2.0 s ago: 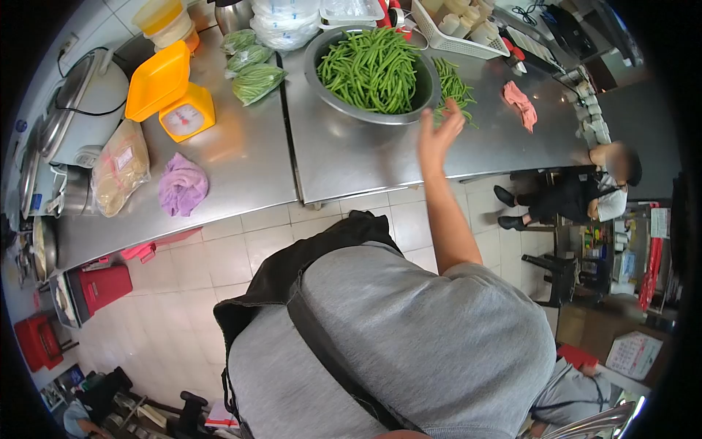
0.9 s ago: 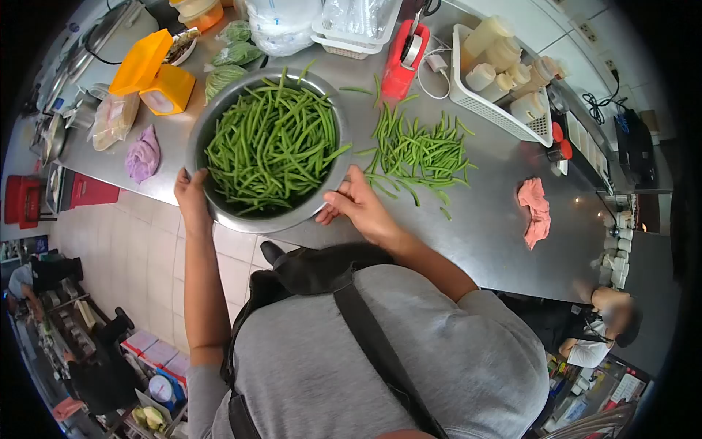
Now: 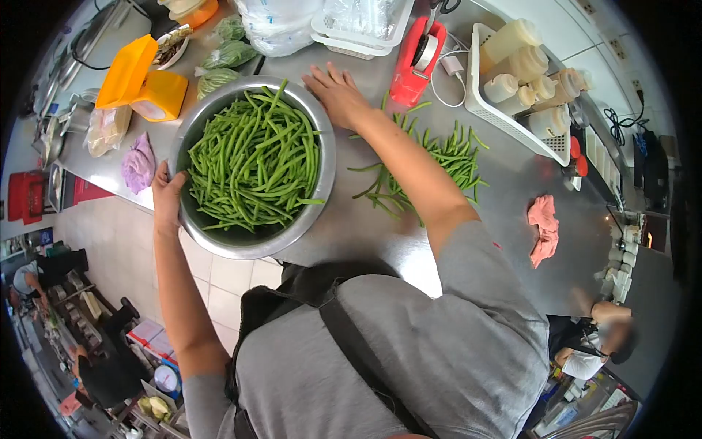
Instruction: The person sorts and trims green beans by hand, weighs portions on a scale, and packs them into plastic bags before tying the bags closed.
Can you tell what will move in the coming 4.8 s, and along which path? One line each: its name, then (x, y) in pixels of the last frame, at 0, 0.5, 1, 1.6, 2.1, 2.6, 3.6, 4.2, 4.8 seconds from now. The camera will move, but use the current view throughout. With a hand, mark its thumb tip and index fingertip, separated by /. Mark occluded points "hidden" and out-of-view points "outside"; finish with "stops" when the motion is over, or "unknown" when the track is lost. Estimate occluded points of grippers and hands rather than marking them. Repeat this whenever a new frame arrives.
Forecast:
steel bowl of green beans: (254, 167) (274, 142) stops
large handful of green beans: (430, 165) (430, 165) (419, 193) (424, 195) (443, 193) (296, 148) hidden hidden hidden
left hand: (186, 173)/(185, 156) (183, 146)/(167, 132) (436, 128)/(430, 109) (408, 228)/(410, 156) (431, 207)/(455, 182) (306, 154)/(300, 105) (416, 222)/(433, 176) (403, 190)/(411, 173) (275, 167)/(285, 117)
right hand: (315, 106)/(310, 78) (428, 166)/(431, 142) (438, 173)/(442, 149) (428, 225)/(456, 185) (431, 208)/(459, 181) (295, 176)/(312, 106) (419, 206)/(434, 177) (444, 177)/(455, 162) (390, 163)/(387, 139)

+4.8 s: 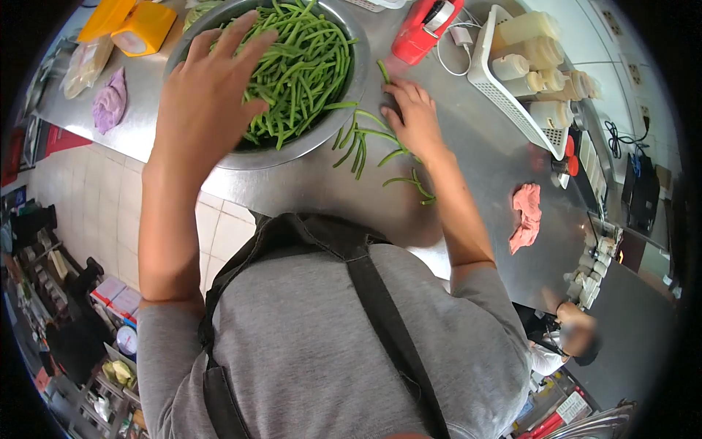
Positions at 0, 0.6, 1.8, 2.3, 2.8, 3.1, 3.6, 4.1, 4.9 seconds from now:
small handful of green beans: (367, 145) (401, 144) (398, 163) (384, 156) (376, 152) (361, 141) (353, 140) (375, 150) (410, 154)
left hand: (262, 87)/(288, 29) (419, 127)/(410, 81) (386, 186)/(409, 161) (358, 204)/(373, 153) (182, 275)/(184, 272) (184, 279)/(184, 273) (265, 209)/(280, 190) (348, 142)/(353, 130) (247, 83)/(236, 27)
right hand: (384, 114)/(385, 89) (402, 157)/(429, 134) (432, 74)/(437, 63) (401, 168)/(414, 143) (363, 178)/(406, 140) (337, 168)/(383, 131) (352, 152)/(358, 112) (381, 149)/(373, 133) (391, 158)/(439, 145)

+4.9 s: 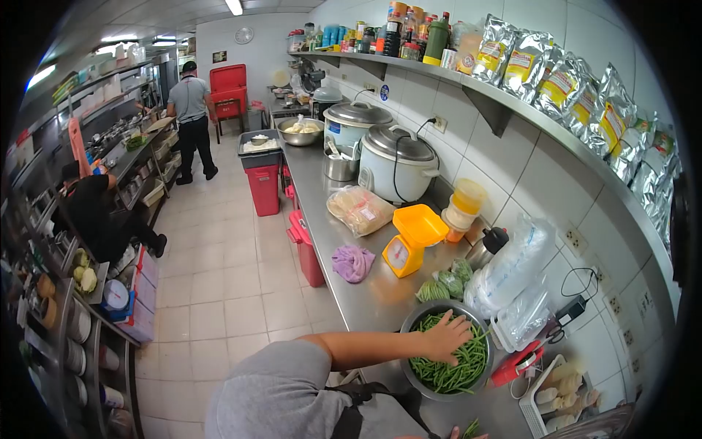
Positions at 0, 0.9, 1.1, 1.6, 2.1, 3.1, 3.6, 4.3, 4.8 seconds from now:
right hand: (458, 427)/(487, 430) (474, 425)/(480, 425) (488, 423)/(494, 422) (476, 364)/(489, 351) outside (480, 421)/(481, 418) (493, 379)/(495, 375) (481, 393)/(492, 381) (479, 395)/(491, 381)

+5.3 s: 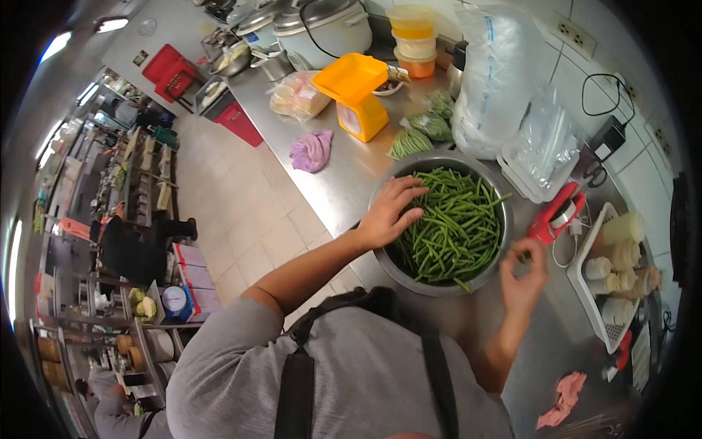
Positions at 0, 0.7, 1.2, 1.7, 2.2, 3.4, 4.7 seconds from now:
purple cloth: (311, 150) (322, 168) (313, 156) (303, 135) stops
left hand: (419, 212)/(424, 190) (317, 169)/(320, 159) (305, 158)/(308, 146) (269, 100)/(269, 91) (144, 107)/(144, 95) (148, 107)/(145, 92) (236, 188)/(244, 202)
right hand: (511, 255)/(516, 250) (318, 167)/(320, 157) (325, 170)/(331, 154) (339, 140)/(346, 141) (80, 201)/(80, 181) (501, 19)/(502, 9) (317, 161)/(310, 153)

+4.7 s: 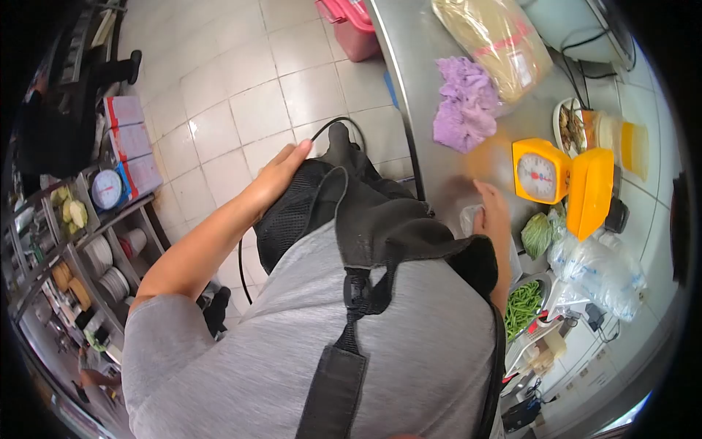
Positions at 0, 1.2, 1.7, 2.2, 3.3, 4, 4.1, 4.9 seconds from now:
clear plastic bag: (474, 223) (486, 198) stops
left hand: (304, 140)/(308, 165) (348, 140)/(340, 150) (351, 146)/(342, 152) (321, 179)/(322, 160) (300, 179)/(311, 170) (293, 201)/(305, 169) (294, 203)/(304, 172) (273, 198)/(301, 175)
right hand: (482, 209)/(479, 182) (359, 178)/(365, 166) (408, 209)/(410, 197) (402, 226)/(377, 196) (354, 174)/(342, 145) (334, 184)/(325, 152) (333, 185)/(324, 153) (328, 197)/(313, 181)

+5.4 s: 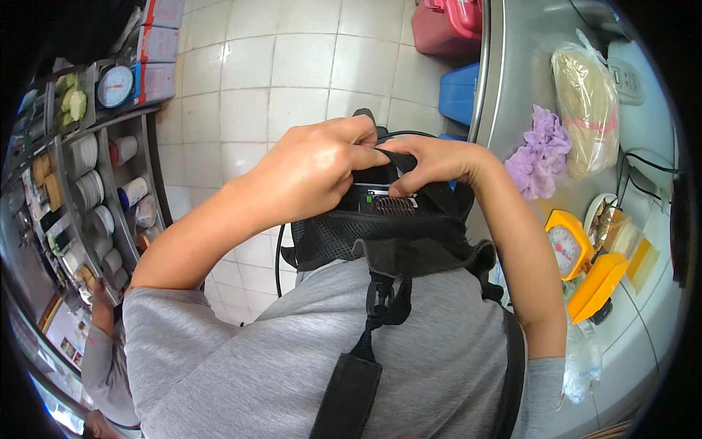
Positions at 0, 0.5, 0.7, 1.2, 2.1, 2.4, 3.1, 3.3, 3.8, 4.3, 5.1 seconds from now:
purple cloth: (540, 154) (540, 154) (540, 154) (540, 154) (540, 154) (540, 154) (540, 154) (540, 154) (540, 154) (574, 195) (577, 286)
clear plastic bag: (517, 254) (517, 254) (517, 254) (517, 254) (517, 254) (517, 254) (517, 254) (517, 254) (517, 254) (517, 254) (513, 311)
left hand: (338, 171)/(384, 159) (336, 175)/(381, 162) (333, 173)/(374, 162) (333, 156)/(367, 128) (330, 154)/(355, 130) (334, 154)/(355, 132) (312, 210)/(325, 190) (317, 185)/(319, 173) (477, 160)/(483, 159) (545, 205)/(553, 214) (506, 335)/(512, 337)
right hand: (394, 200)/(376, 179) (388, 194)/(369, 170) (391, 192)/(368, 161) (389, 191)/(366, 149) (391, 195)/(360, 163) (389, 191)/(360, 152) (416, 146)/(409, 135) (409, 173)/(399, 145) (532, 181)/(538, 178) (507, 304)/(516, 305) (507, 328)/(519, 328)

